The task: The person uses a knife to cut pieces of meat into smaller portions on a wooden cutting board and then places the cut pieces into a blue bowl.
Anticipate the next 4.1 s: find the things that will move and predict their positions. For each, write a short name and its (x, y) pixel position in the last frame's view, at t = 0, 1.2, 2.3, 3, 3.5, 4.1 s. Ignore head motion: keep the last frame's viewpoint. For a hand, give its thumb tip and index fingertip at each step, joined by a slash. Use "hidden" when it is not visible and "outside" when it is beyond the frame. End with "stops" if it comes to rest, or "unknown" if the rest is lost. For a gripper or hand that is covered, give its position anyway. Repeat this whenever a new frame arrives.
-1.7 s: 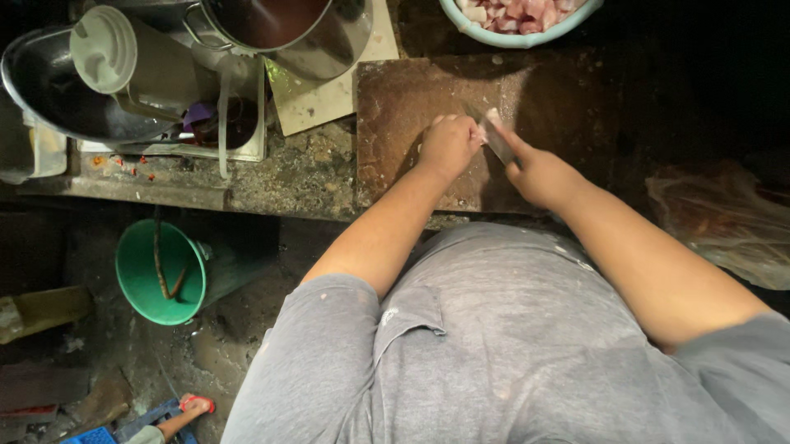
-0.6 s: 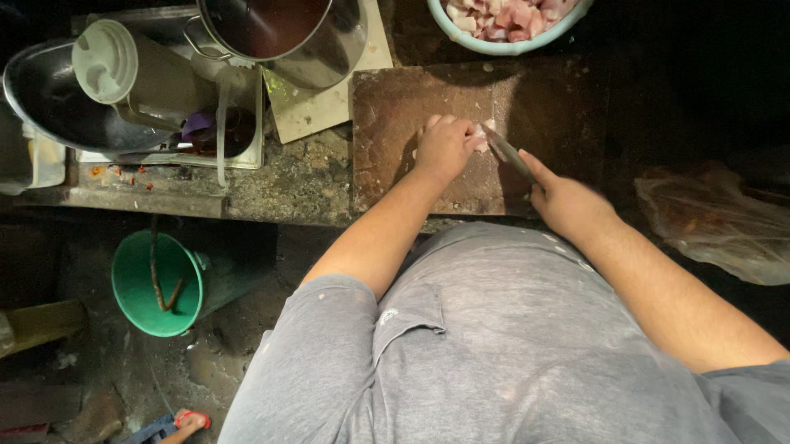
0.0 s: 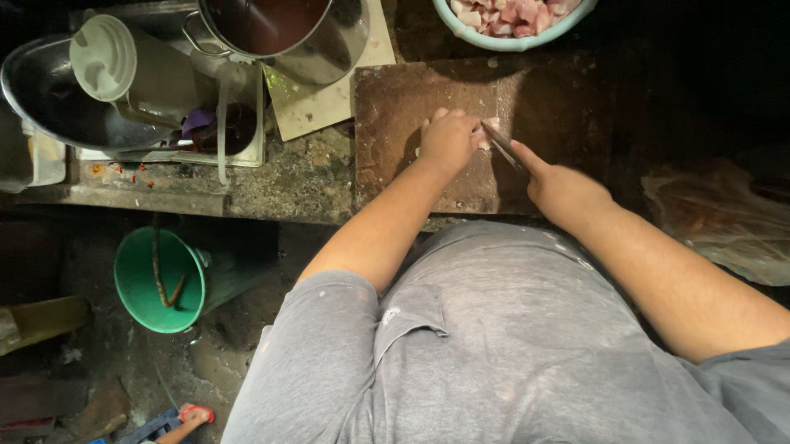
kitchen knife with blue handle: (509, 152) (528, 174) (540, 176) stops
handful of raw meat pieces: (483, 136) (486, 135) (469, 143) (464, 147) (481, 139) (474, 152)
left hand: (479, 139)/(478, 130) (479, 145)/(484, 135) (462, 138)/(467, 122) (457, 166)/(456, 134) (482, 148)/(492, 138) (466, 162)/(476, 153)
right hand: (537, 188)/(517, 142) (556, 208)/(540, 164) (560, 205)/(564, 189) stops

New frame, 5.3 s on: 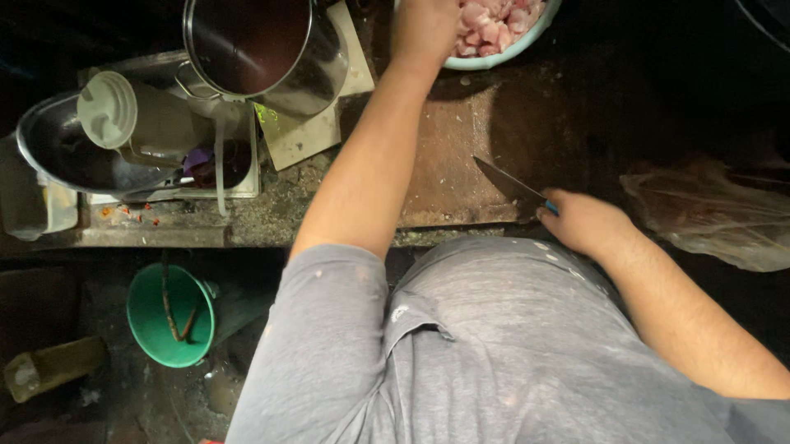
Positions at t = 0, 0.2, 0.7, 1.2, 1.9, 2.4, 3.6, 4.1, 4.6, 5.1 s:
kitchen knife with blue handle: (518, 185) (516, 182) (523, 176) (530, 174) (530, 179) (575, 165) (541, 198) stops
light blue bowl of chopped meat: (489, 25) (489, 25) (489, 25) (489, 25) outside (441, 65) (427, 136) stops
left hand: outside (446, 4)/(430, 9) (491, 15)/outside unknown
right hand: (539, 214)/(544, 195) (541, 214)/(544, 197) (545, 210)/(550, 196) (553, 209)/(556, 197) (554, 209)/(558, 197) (578, 201)/(591, 183) (493, 156)/(499, 156) (493, 122)/(496, 103) stops

